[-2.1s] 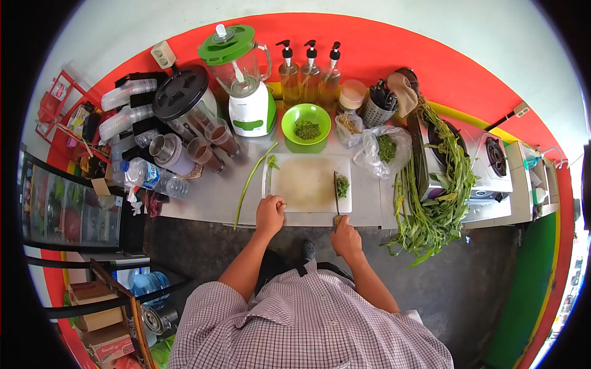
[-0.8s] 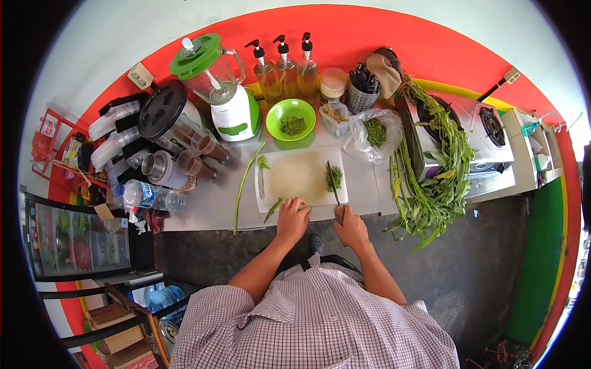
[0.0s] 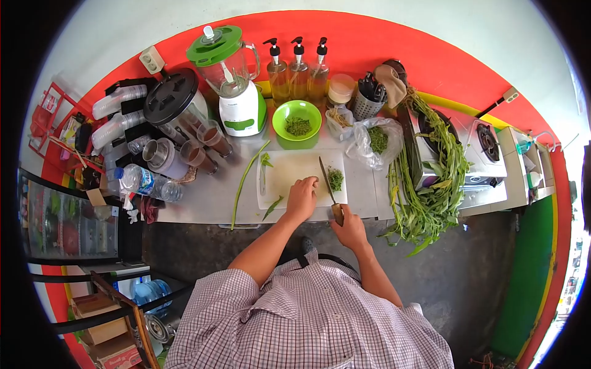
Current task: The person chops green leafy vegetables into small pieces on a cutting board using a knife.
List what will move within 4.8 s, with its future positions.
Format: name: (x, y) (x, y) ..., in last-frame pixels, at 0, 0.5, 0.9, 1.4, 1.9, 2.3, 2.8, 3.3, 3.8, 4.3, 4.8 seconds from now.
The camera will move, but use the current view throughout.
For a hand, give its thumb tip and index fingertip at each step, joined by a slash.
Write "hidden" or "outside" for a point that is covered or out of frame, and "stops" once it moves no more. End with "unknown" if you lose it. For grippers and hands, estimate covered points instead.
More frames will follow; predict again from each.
kitchen knife with wooden handle: (329, 187) (309, 200) (327, 190) (305, 199) (302, 197) (301, 197) stops
narrow green leaf: (272, 208) (278, 203) (273, 206) (285, 198) (295, 199) (295, 200) (295, 198) (294, 196) (292, 198) stops
left hand: (314, 193)/(317, 184) (281, 207)/(280, 204) (263, 218)/(264, 212) (288, 199)/(288, 197) (297, 198)/(297, 196) (295, 199)/(297, 198) (293, 199)/(296, 196) stops
right hand: (332, 222)/(342, 205) (320, 229)/(326, 214) (329, 222)/(340, 207) (313, 231)/(321, 216) (308, 230)/(318, 218) stops

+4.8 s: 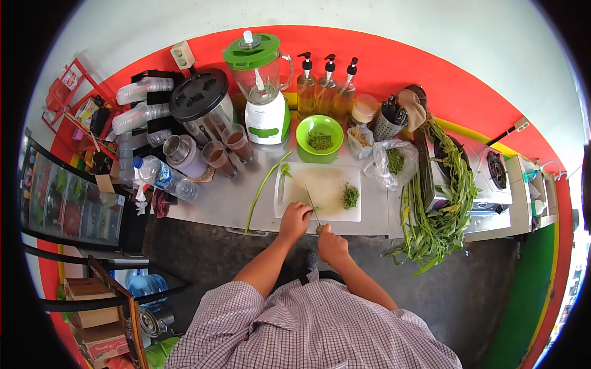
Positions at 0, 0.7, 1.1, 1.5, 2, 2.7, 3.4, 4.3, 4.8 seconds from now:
kitchen knife with wooden handle: (314, 210) (314, 207) (337, 203) (330, 210) (331, 208) (326, 208) (329, 210) (326, 206) (325, 208)
left hand: (308, 214)/(310, 209) (307, 213)/(303, 210) (306, 213)/(303, 209) (308, 208)/(305, 207) (316, 202)/(315, 203) (313, 210)/(315, 207) stops
right hand: (323, 240)/(329, 231) (321, 238)/(326, 230) (337, 234)/(346, 225) (336, 241)/(345, 226) (333, 241)/(343, 228) (330, 240)/(339, 226) (331, 241)/(339, 235) stops

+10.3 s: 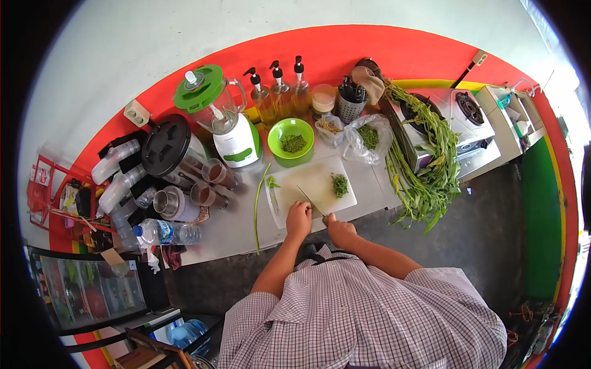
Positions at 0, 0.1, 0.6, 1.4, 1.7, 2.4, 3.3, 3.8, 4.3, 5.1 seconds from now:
kitchen knife with wooden handle: (312, 204) (311, 202) (312, 205) (310, 204) (309, 204) (311, 205) (336, 195) stops
narrow green leaf: hidden hidden hidden hidden hidden (306, 210) (295, 215) (295, 215) (312, 211) (314, 209)
right hand: (333, 236)/(335, 219) (334, 232)/(334, 218) (331, 234)/(334, 220) (332, 232)/(332, 219) (332, 234)/(333, 220) (335, 234)/(334, 220) (348, 226)/(355, 214) stops

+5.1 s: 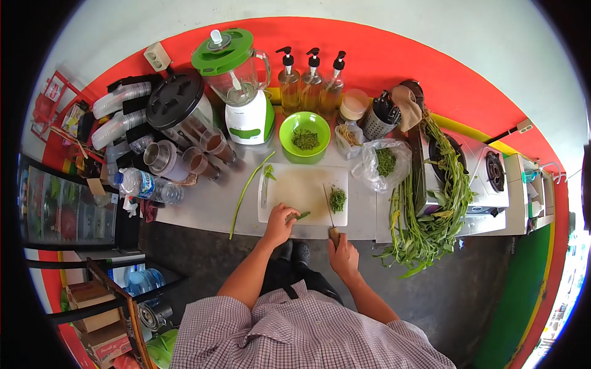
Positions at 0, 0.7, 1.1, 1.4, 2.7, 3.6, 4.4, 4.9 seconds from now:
kitchen knife with wooden handle: (330, 213) (316, 212) (312, 223) (328, 216) (311, 210) (311, 215) (309, 211) (309, 210)
left hand: (294, 221)/(298, 213) (311, 223)/(322, 202) (301, 221)/(304, 206) (297, 222)/(302, 213) (298, 225)/(302, 212) unknown
right hand: (329, 243)/(338, 238) (324, 247)/(333, 240) (312, 253)/(323, 250) (323, 245)/(335, 243) (317, 246)/(323, 239) stops

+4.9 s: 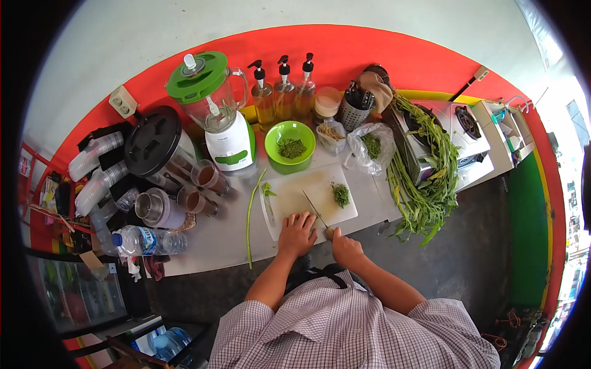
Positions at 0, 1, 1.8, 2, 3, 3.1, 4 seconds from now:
left hand: (315, 231)/(313, 217) (315, 231)/(312, 215) (316, 232)/(315, 214) (316, 232)/(313, 216) (319, 247)/(314, 219) stops
right hand: (338, 249)/(340, 237) (334, 249)/(337, 234) (345, 240)/(346, 227) (338, 242)/(339, 231) (342, 245)/(343, 233) stops

